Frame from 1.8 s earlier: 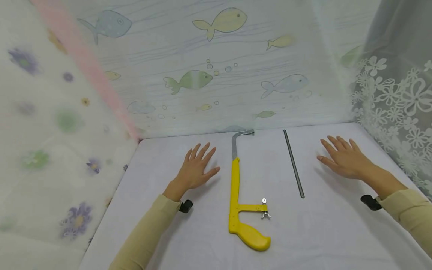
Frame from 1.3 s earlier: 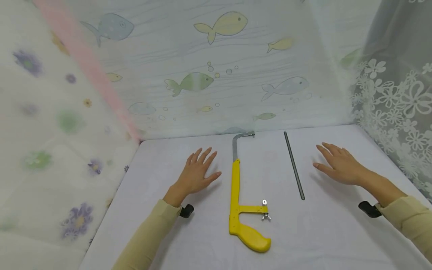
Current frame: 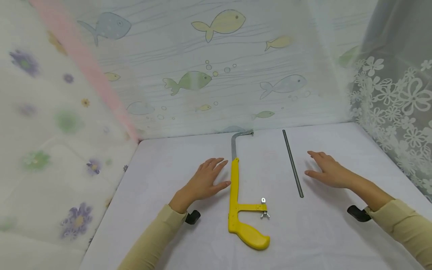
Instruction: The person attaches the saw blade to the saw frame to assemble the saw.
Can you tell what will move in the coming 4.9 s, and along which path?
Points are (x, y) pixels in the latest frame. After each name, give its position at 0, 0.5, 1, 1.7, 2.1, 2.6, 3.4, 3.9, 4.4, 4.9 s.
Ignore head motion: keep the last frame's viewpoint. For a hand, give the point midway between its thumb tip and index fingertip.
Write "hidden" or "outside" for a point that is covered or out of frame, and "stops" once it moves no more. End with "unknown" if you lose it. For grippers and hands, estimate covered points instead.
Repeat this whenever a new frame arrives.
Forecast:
thin gray metal saw blade: (293, 164) (293, 164) (293, 164) (293, 164) (293, 164) (292, 164) (292, 165) (289, 164) (281, 165) (273, 164)
left hand: (227, 172) (230, 178) (236, 185) (245, 197) (248, 202) (253, 209) stops
right hand: (304, 163) (302, 164) (298, 167) (294, 172) (296, 172) (296, 172) (293, 172) (291, 173) (283, 173) (275, 172)

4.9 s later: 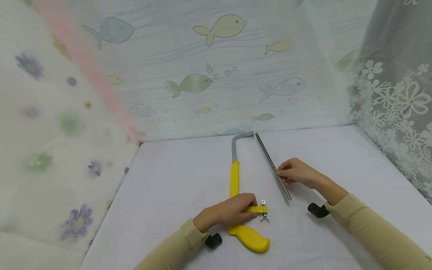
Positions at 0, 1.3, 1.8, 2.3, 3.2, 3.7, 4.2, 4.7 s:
thin gray metal saw blade: (273, 167) (268, 167) (264, 168) (259, 167) stops
right hand: (275, 174) (269, 176) (265, 176) (260, 178) (258, 181) (263, 189) (266, 209) (268, 218)

